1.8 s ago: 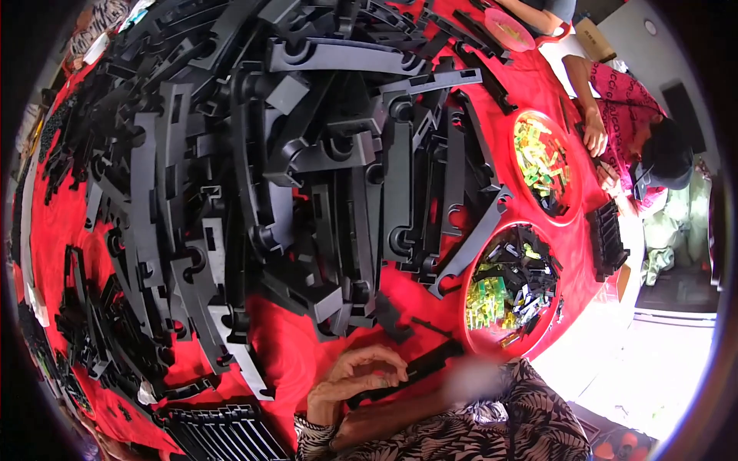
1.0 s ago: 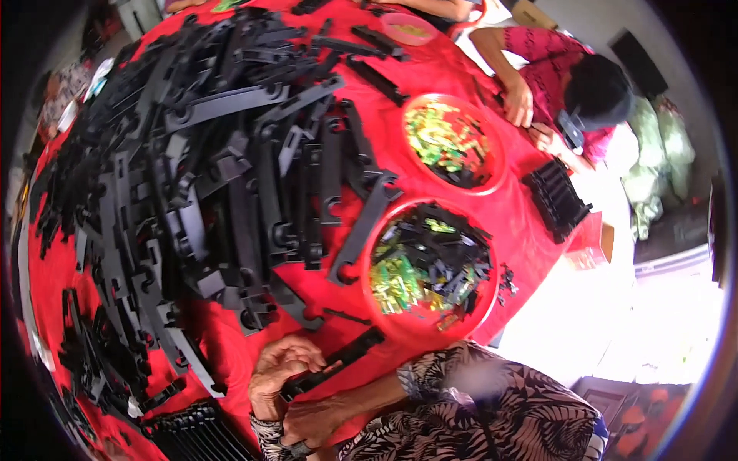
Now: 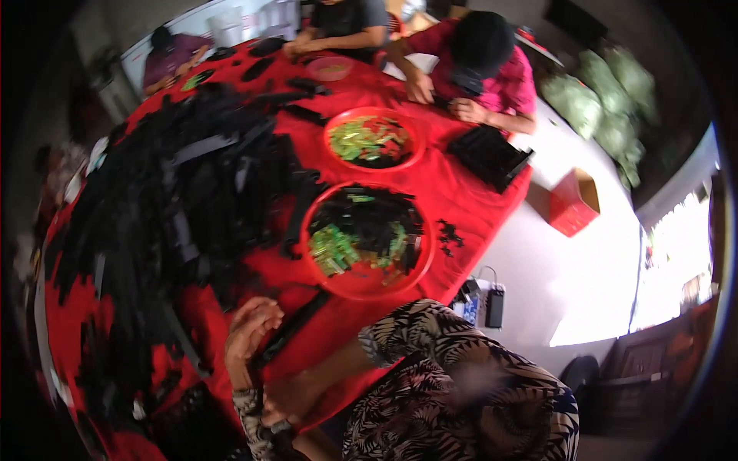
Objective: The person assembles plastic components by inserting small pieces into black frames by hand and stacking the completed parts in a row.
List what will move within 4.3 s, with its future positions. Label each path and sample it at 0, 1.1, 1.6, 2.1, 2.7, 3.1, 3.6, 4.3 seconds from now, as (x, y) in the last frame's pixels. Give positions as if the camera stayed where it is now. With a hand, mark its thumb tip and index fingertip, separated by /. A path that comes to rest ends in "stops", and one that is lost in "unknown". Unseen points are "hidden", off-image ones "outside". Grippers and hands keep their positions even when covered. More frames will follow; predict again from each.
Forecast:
long black plastic frame: (291, 327) (291, 327) (307, 336) (326, 344) stops
left hand: (265, 309)/(273, 299) (268, 328)/(259, 315) (311, 377)/(304, 375) (356, 388)/(349, 384) (362, 384)/(349, 377) (362, 385)/(342, 377) stops
right hand: (289, 419)/(280, 412) (334, 402)/(321, 400) (358, 367)/(351, 363) (361, 362)/(356, 359) (366, 370)/(356, 364) (365, 367)/(355, 362) (413, 234)/(402, 224) (403, 231)/(385, 222)

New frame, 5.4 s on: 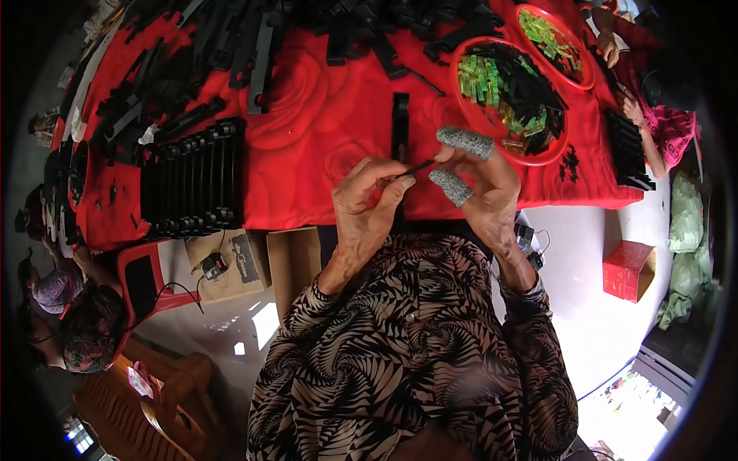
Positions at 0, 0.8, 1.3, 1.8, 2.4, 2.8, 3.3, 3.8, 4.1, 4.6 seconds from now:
long black plastic frame: (400, 145) (400, 145) (399, 155) (395, 187) (391, 190) (392, 190) (400, 178) stops
small thin black insert strip: (416, 168) (412, 228) (450, 185) (409, 183) (407, 187) (407, 186) stops
left hand: (409, 182)/(406, 170) (404, 238)/(399, 227) (412, 209)/(386, 176) (367, 216)/(368, 189) (370, 215)/(370, 188) (370, 216)/(369, 188) (384, 211)/(392, 187) (377, 207)/(389, 187) stops
right hand: (433, 176)/(440, 135) (422, 232)/(420, 201) (461, 191)/(466, 156) (425, 182)/(420, 145) (426, 183)/(418, 148) (423, 183)/(419, 143) (419, 181)/(418, 139) stops

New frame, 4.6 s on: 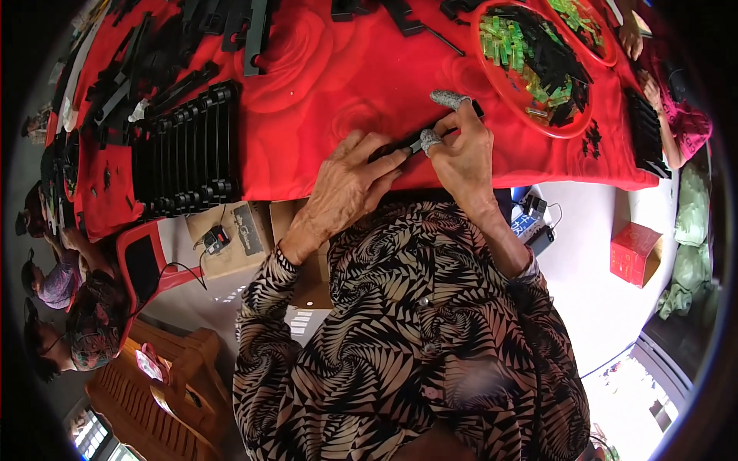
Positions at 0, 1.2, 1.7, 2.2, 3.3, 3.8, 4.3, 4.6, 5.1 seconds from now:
long black plastic frame: (415, 139) (417, 146) (414, 138) (421, 139) (421, 139) (425, 147) (427, 144) (443, 183) (425, 205)
left hand: (389, 173)/(401, 151) (394, 159)/(394, 143) (402, 150)/(395, 134) (405, 155)/(402, 133) (406, 151)/(402, 131) (408, 156)/(400, 138) (412, 157)/(405, 137) (413, 187)/(413, 165) (403, 219)/(405, 200)
right hand: (434, 140)/(438, 103) (437, 141)/(445, 105) (431, 147)/(435, 114) (439, 149)/(441, 121) (460, 172)/(444, 133) (449, 178)/(438, 144) (446, 176)/(448, 143) (471, 172)/(503, 133) (444, 229)/(443, 208)

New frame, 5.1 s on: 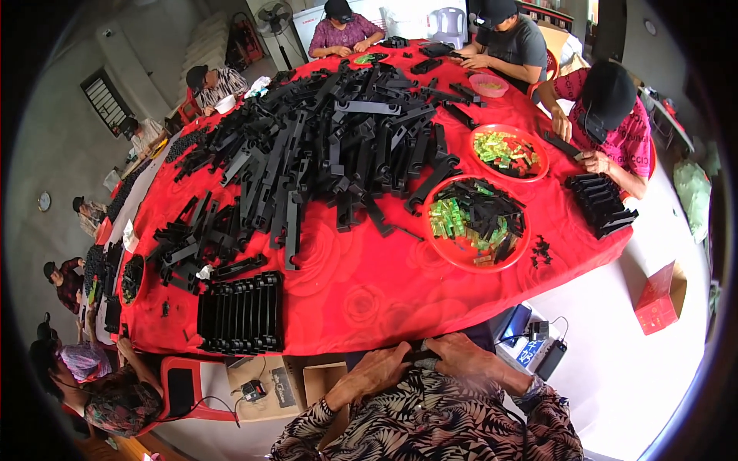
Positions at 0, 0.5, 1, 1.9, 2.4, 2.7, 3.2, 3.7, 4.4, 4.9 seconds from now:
long black plastic frame: (417, 350) (417, 352) (417, 354) (418, 355) (415, 355) (416, 354) (409, 352) (399, 353) (381, 346) (384, 344)
left hand: (405, 364)/(405, 351) (403, 367)/(410, 354) (402, 366)/(408, 353) (404, 365)/(408, 351) (408, 363)/(405, 348) (404, 366)/(406, 351) (393, 365)/(389, 350) (389, 363)/(390, 346) (356, 322)/(365, 314) (345, 298)/(360, 318)
right hand: (438, 366)/(435, 351) (438, 364)/(431, 351) (435, 365)/(432, 351) (435, 364)/(430, 349) (438, 364)/(426, 352) (434, 365)/(424, 351) (433, 363)/(428, 350) (423, 361)/(419, 351) (402, 354)/(397, 344) (395, 358)/(396, 349)

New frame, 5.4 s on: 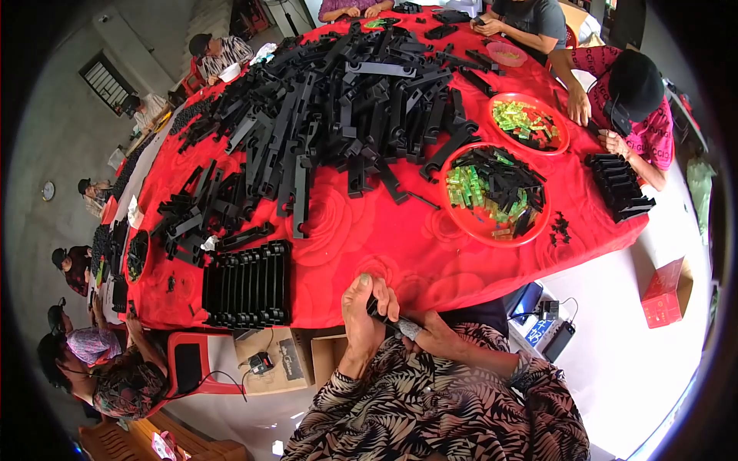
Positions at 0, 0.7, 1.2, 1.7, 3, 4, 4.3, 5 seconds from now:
long black plastic frame: (395, 324) (399, 322) (390, 291) (399, 289) (423, 269) (437, 279) (428, 284) (418, 282)
left hand: (363, 275)/(375, 298) (368, 274)/(379, 297) (321, 261)/(338, 269) (345, 271)/(366, 266) (407, 289)/(430, 292) (421, 301)/(424, 283) (418, 307)/(421, 287) (405, 294)/(422, 283)
right hand: (403, 329)/(398, 327) (407, 327)/(406, 324) (423, 300)/(421, 284) (441, 251)/(437, 245) (427, 273)/(416, 274) (439, 279)/(424, 276) (433, 282)/(416, 275) (427, 293)/(411, 278)

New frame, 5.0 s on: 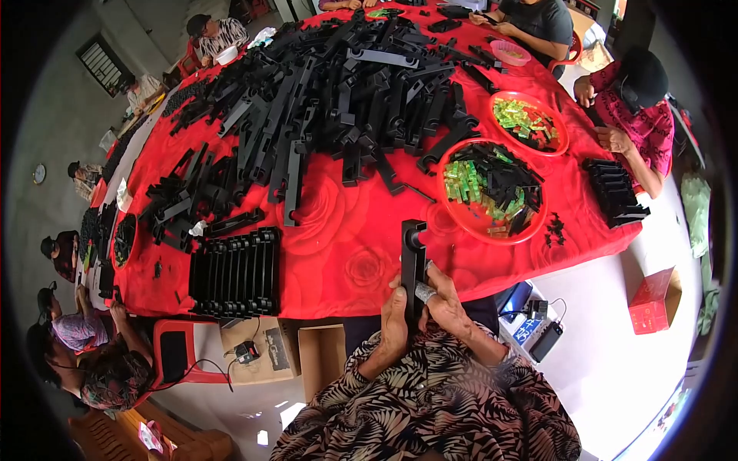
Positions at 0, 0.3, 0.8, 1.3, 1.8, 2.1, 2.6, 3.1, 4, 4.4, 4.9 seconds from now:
long black plastic frame: (412, 277) (410, 276) (410, 275) (414, 311) (400, 317) (395, 301) (396, 305) (387, 290) (386, 303) (385, 309) (383, 312)
left hand: (398, 288)/(415, 278) (394, 289)/(418, 289) (396, 284)/(416, 292) (404, 307)/(403, 320) (379, 286)/(391, 297) (370, 269)/(385, 264) (378, 270)/(377, 267) (376, 242)/(373, 243) (361, 250)/(379, 256) (362, 253)/(377, 259) (360, 256)/(375, 262)
right hand: (420, 288)/(404, 272) (416, 291)/(399, 282) (414, 289)/(407, 269) (435, 308)/(434, 272) (432, 328)/(421, 304) (418, 324)/(410, 309) (415, 323)/(396, 310) (409, 309)/(413, 281) (400, 318)/(385, 287) (399, 323)/(385, 292) (399, 328)/(380, 301)

